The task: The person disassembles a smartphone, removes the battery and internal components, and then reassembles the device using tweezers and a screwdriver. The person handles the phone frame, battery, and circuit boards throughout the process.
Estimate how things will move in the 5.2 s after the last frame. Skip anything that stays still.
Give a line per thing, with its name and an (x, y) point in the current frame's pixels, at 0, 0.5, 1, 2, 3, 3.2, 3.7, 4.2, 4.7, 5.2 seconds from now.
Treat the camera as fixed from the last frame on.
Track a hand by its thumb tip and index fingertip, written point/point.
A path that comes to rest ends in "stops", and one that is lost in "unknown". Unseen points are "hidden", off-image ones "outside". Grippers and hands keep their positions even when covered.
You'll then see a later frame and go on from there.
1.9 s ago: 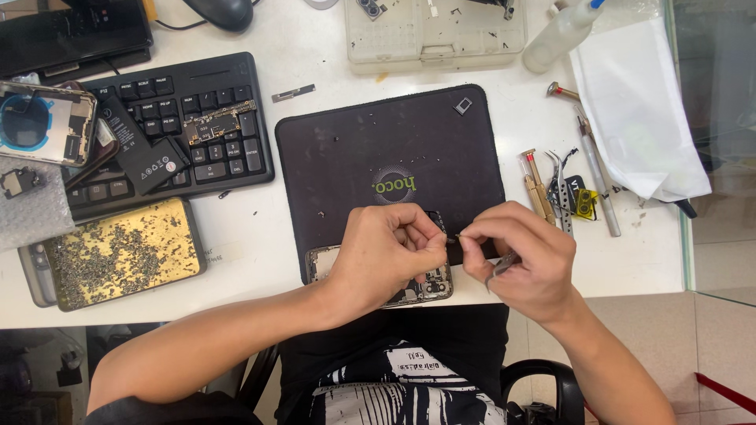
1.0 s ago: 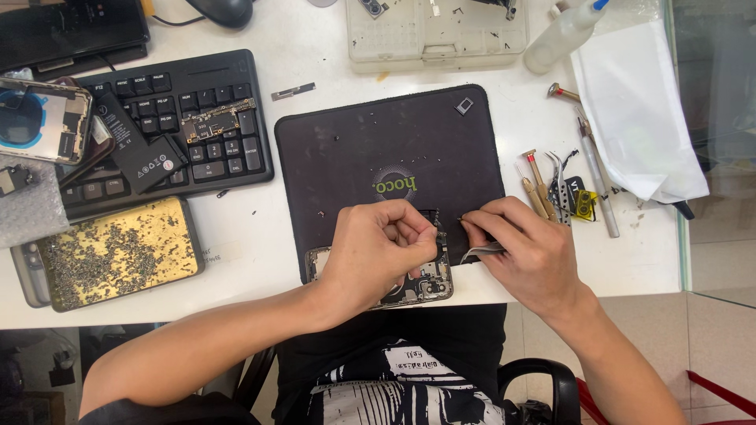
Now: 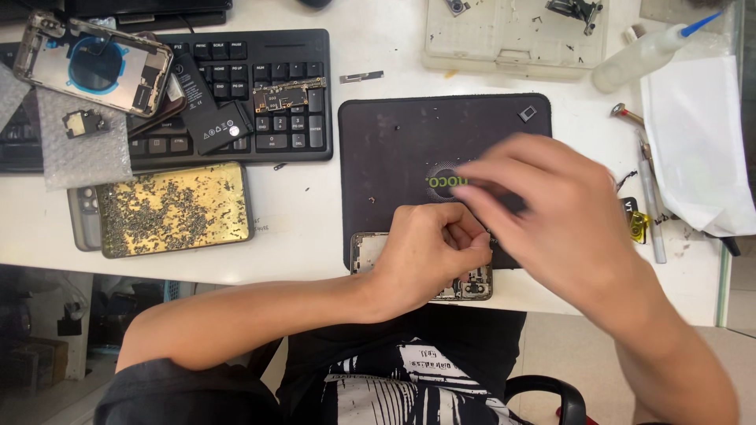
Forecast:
left hand: (485, 245)/(475, 246) (463, 259)/(458, 253) (480, 243)/(476, 242) (493, 240)/(486, 244) stops
right hand: (468, 199)/(469, 175) (381, 193)/(386, 188) (504, 221)/(513, 208) (506, 244)/(517, 228) (499, 245)/(506, 236) (498, 245)/(506, 236) (496, 246)/(506, 235) (500, 244)/(509, 236) (502, 246)/(512, 240) (507, 250)/(515, 237)

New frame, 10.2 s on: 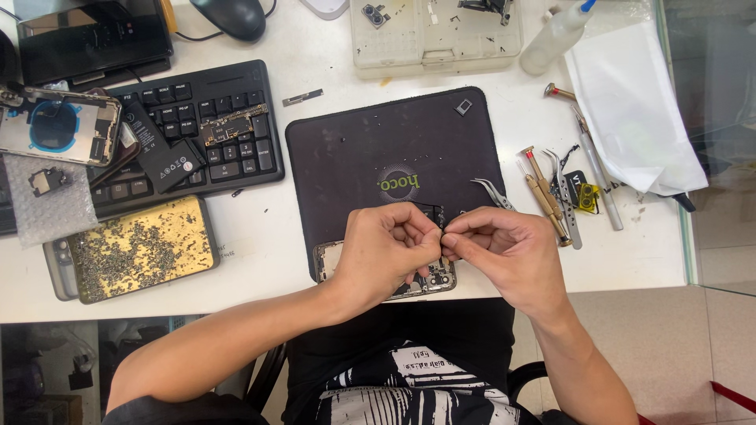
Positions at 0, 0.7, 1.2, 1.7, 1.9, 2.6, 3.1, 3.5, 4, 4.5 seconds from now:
black charging coil with flex cable: (435, 222) (430, 221) (414, 229) (418, 229) (422, 230) (434, 245) (434, 244) stops
left hand: (440, 240)/(437, 243) (434, 234)/(437, 235) (43, 238)/(5, 213) outside (146, 262)/(110, 238) (436, 229)/(441, 224) (437, 235)/(445, 232) (436, 238)/(442, 232) (436, 241)/(440, 235) (436, 236)/(443, 228)
right hand: (453, 239)/(448, 226) (453, 233)/(448, 221) (449, 225)/(448, 211) (453, 225)/(451, 213) (458, 228)/(456, 217) (457, 239)/(456, 226) stops

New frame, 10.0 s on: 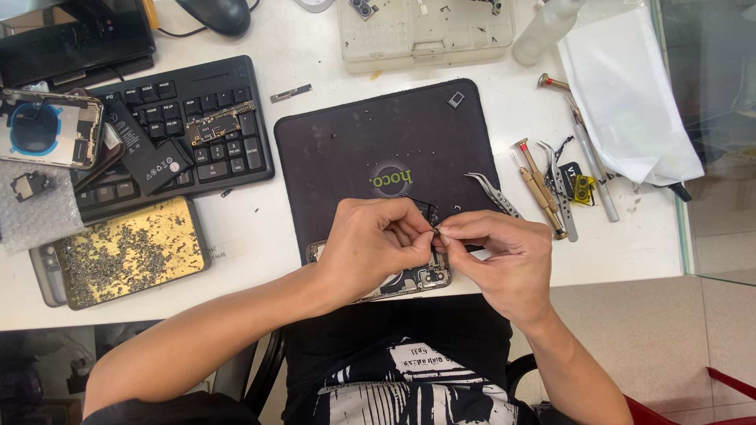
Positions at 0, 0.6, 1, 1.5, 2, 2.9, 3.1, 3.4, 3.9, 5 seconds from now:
phone back frame with round hole: (380, 269) (380, 269) (380, 269) (380, 269) (380, 269) (380, 269) (380, 269) (374, 263) (373, 262) (365, 244)
black charging coil with flex cable: (425, 224) (427, 235) (426, 238) (413, 232) (410, 243) (420, 297) (434, 259) (455, 217) (469, 205) (456, 211)
phone back frame with blue ring: (37, 128) (37, 128) (37, 128) (37, 128) (37, 128) (37, 128) (37, 128) (37, 128) (37, 128) (77, 123)
left hand: (431, 240)/(429, 236) (430, 226)/(431, 228) (433, 225)/(435, 227) (391, 249)/(385, 194) (431, 234)/(413, 216) (436, 288)/(433, 228) (391, 325)/(368, 228) (364, 309)/(356, 225) (353, 311)/(353, 226) (42, 180)/(39, 101)
right hand: (446, 240)/(443, 227) (451, 232)/(449, 216) (448, 229)/(447, 210) (456, 208)/(455, 192) (461, 218)/(460, 193) (450, 253)/(440, 232) (463, 229)/(454, 217) (482, 191)/(478, 183) (494, 183)/(493, 176) (486, 190)/(484, 179)

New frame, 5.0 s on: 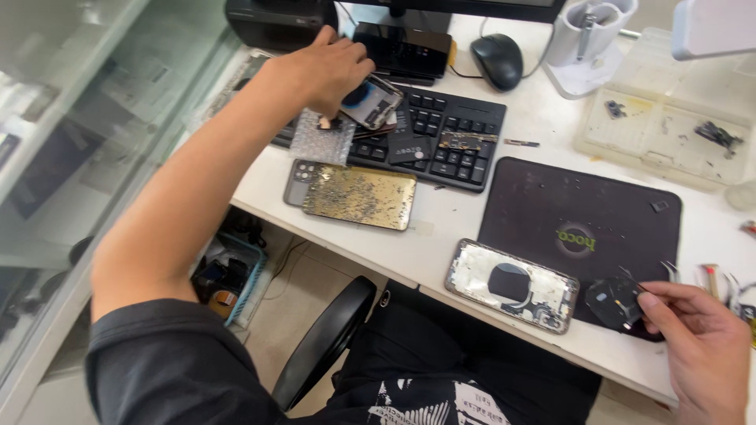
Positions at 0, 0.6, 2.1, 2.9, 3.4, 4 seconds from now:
phone back frame with round hole: (510, 284) (510, 284) (455, 138) (446, 124) stops
black charging coil with flex cable: (615, 302) (632, 304) hidden (644, 307) stops
phone back frame with blue ring: (360, 94) (372, 91) (413, 287) (534, 281) (539, 288) (552, 289)
left hand: (324, 118)/(360, 73) (337, 117)/(387, 58) (390, 293)/(445, 270) (526, 301)/(562, 306) (534, 250)/(543, 329) (523, 338)/(542, 251)
right hand: (644, 302)/(644, 291) (656, 304)/(656, 291) (459, 184)/(486, 114) (660, 193)/(690, 149) (695, 319)/(708, 283) (712, 320)/(719, 293)

